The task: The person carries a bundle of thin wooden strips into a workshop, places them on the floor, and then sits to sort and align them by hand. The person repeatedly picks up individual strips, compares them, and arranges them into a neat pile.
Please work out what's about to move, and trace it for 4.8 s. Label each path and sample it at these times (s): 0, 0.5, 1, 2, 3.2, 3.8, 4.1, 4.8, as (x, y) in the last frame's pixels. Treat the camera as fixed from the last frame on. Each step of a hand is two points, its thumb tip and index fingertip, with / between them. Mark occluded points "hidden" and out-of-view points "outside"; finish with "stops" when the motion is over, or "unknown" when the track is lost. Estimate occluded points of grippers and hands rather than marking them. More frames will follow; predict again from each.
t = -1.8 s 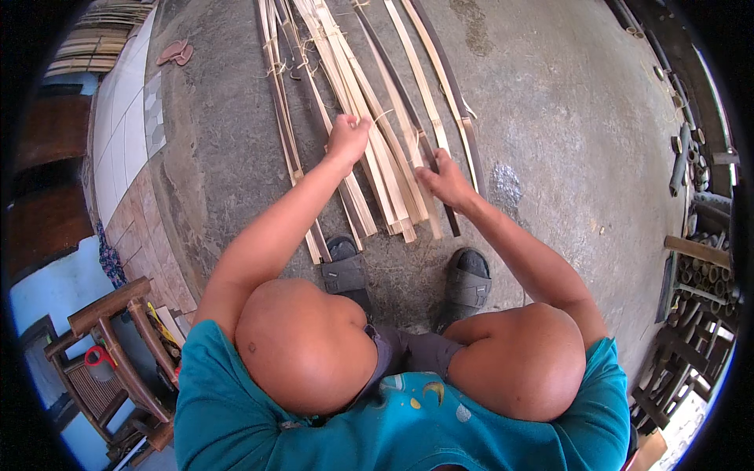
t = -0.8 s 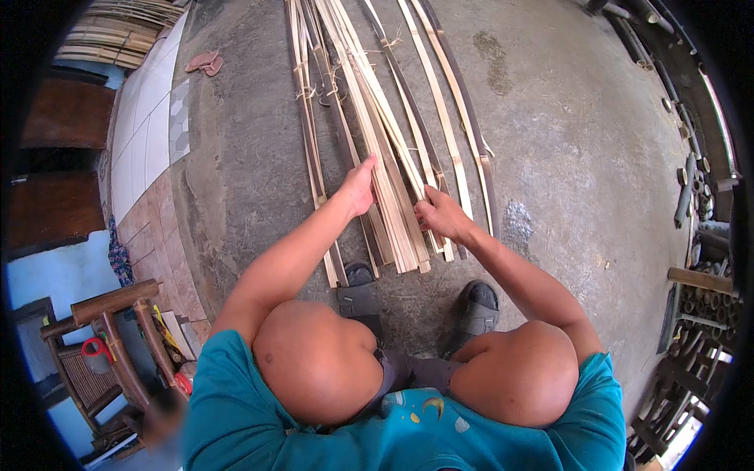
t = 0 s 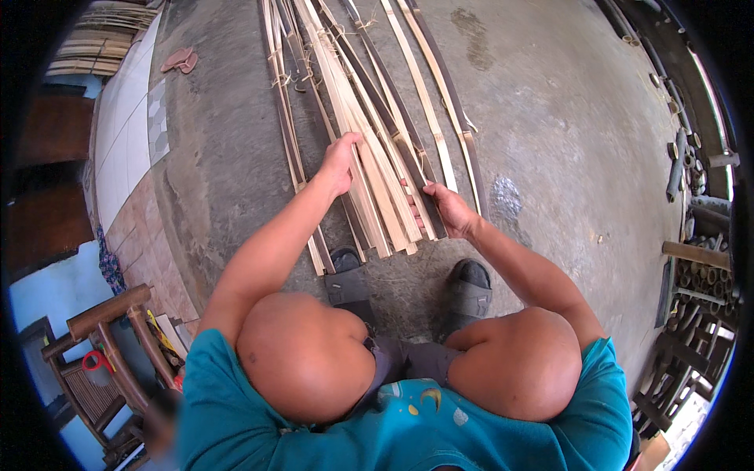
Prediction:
thick bundle of pale, dark-backed bamboo strips: (356, 130) (352, 121) (353, 128) (327, 115) (329, 119) (321, 117) (322, 116) (329, 145)
bundle of dark-faced bamboo strips: hidden (379, 121) (396, 119) (412, 96) (382, 112) (382, 112) (379, 114) (388, 137)
left hand: (357, 134)/(368, 138) (356, 138)/(362, 141) (366, 147)/(364, 151) (343, 138)/(343, 139) (348, 137)/(344, 142) (328, 127)/(333, 139) (330, 131)/(336, 143) (323, 136)/(341, 144)
right hand: (427, 187)/(405, 186) (418, 196)/(411, 201) (423, 177)/(422, 187) (444, 151)/(441, 153) (387, 192)/(378, 199) (388, 187)/(377, 200) (399, 184)/(387, 204) (386, 208)/(404, 216)

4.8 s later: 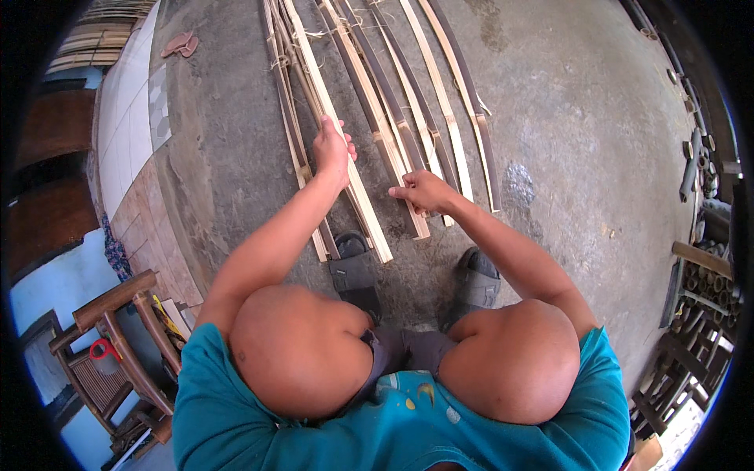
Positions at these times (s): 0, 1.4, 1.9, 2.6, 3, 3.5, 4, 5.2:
thick bundle of pale, dark-backed bamboo strips: (332, 127) (338, 124) (343, 117) (350, 125) (361, 120) (365, 115) (369, 120) (327, 128)
bundle of dark-faced bamboo strips: (395, 118) (395, 114) (396, 114) (396, 115) (396, 115) (397, 110) (379, 117) (379, 117)
left hand: (326, 117)/(345, 125) (349, 129)/(349, 132) (350, 131)/(348, 132) (369, 126)/(365, 134) (369, 133)/(369, 145) (372, 132)/(370, 145) (369, 134)/(366, 150) (312, 160)/(290, 146)
right hand: (393, 192)/(411, 201) (417, 197)/(425, 195) (416, 223)/(422, 206) (411, 225)/(405, 218) (421, 201)/(437, 180) (424, 201)/(433, 182) (476, 169)/(474, 169) (400, 198)/(406, 193)

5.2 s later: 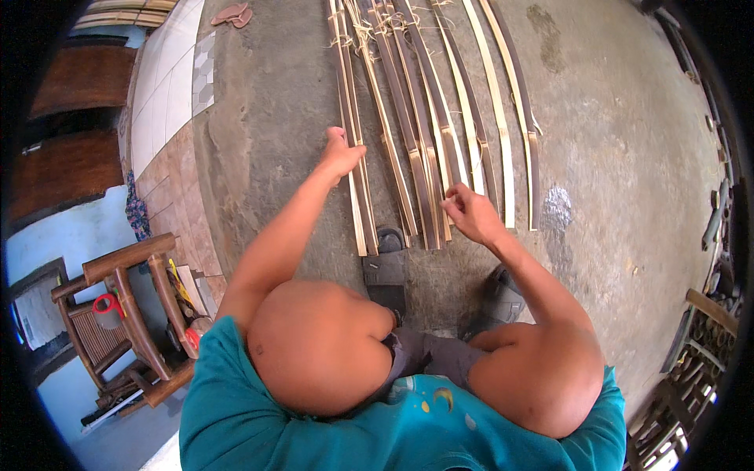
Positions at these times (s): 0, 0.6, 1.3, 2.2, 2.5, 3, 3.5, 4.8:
tied bundle of dark and pale bamboo strips: (352, 127) (368, 122) (362, 107) (385, 133) (388, 124) (378, 123) (374, 117) (405, 124)
thick bundle of pale, dark-backed bamboo strips: (410, 124) (410, 124) (410, 124) (410, 124) (410, 124) (412, 123) (428, 130) (428, 130)
left hand: (361, 149)/(341, 131) (374, 137)/(353, 121) (375, 143)/(360, 126) (381, 129)/(374, 119) (377, 120)/(374, 117) (359, 116)/(379, 121) (373, 128)/(381, 135) (396, 129)/(401, 129)
right hand: (447, 203)/(452, 199) (400, 208)/(393, 209) (409, 201)/(397, 205) (412, 221)/(409, 227) (408, 220)/(402, 220) (409, 216)/(402, 215) (395, 223)/(409, 221) (430, 211)/(424, 196)

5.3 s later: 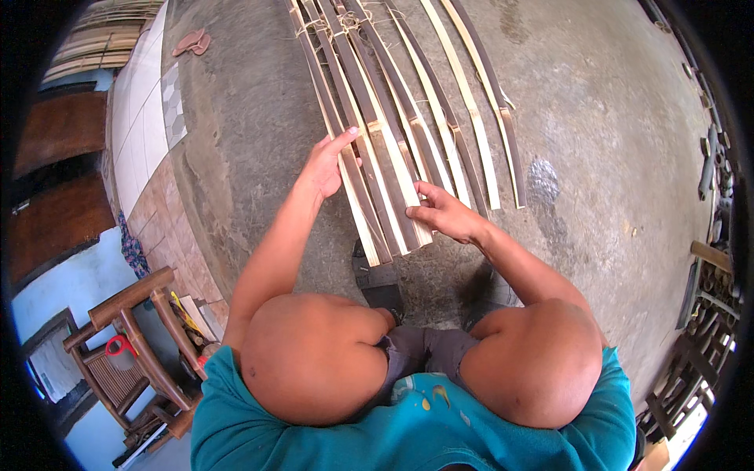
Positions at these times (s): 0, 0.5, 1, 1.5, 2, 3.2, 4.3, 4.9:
tied bundle of dark and pale bamboo strips: (353, 127) (320, 137) (316, 141) (335, 130) (338, 129) stops
left hand: (353, 130)/(359, 133) (328, 150)/(340, 147) (323, 151)/(336, 146) (340, 143)/(353, 139) (345, 142)/(356, 140) stops
right hand: (409, 211)/(401, 197) (394, 205)/(395, 210) (421, 251)/(425, 233) (417, 252)/(422, 232) (449, 208)/(461, 188) (449, 200)/(458, 197) (459, 199)/(452, 195) (455, 202)/(469, 187)

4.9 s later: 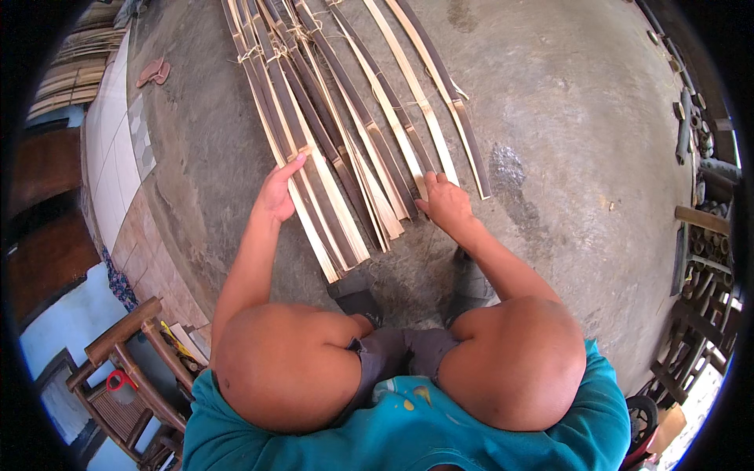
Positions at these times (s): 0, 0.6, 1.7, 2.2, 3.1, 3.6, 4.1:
tied bundle of dark and pale bamboo strips: (295, 139) (290, 139) (243, 84) (277, 100) (310, 180) stops
slim bundle of dark and pale bamboo strips: (399, 118) (391, 121) outside stops
curved tied bundle of dark bamboo strips: (456, 102) (456, 102) (394, 15) (369, 27) outside stops
left hand: (302, 155)/(315, 151) (303, 153)/(317, 150) (316, 139)/(330, 131) (352, 160)/(364, 152) (325, 153)/(345, 153) (310, 147)/(329, 146) (321, 153)/(335, 150)
right hand: (420, 200)/(433, 184) (427, 202)/(432, 191) (458, 159)/(469, 149) (442, 161)/(458, 138) (377, 213)/(371, 207) (372, 220)/(372, 212) (366, 216)/(378, 225)

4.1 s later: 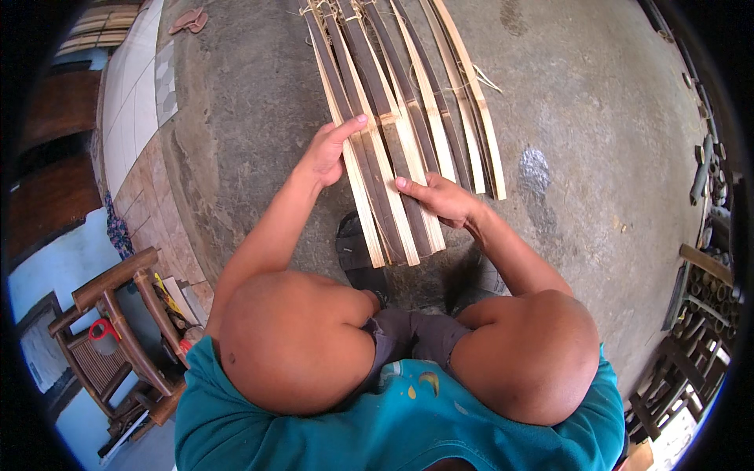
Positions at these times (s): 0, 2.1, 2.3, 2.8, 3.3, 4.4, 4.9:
tied bundle of dark and pale bamboo strips: (363, 125) (281, 7) stops
bundle of dark-faced bamboo strips: hidden (354, 27) (340, 23) (348, 40) (367, 55) (351, 73) (376, 73)
thin bamboo tie string: hidden (354, 2) (342, 1) (357, 50) (378, 63) (495, 137) (508, 122)
left hand: (363, 117)/(374, 118) (369, 121)/(370, 127) (367, 117)/(374, 125) (351, 113)/(381, 126) (362, 113)/(391, 126) (358, 89)/(373, 98) (380, 90)/(403, 102)
right hand: (397, 188)/(404, 201) (344, 46)/(350, 55) (337, 59)/(347, 70) (351, 44)/(360, 62) (377, 76)/(392, 82) (507, 186)/(510, 169) (413, 210)/(415, 192)

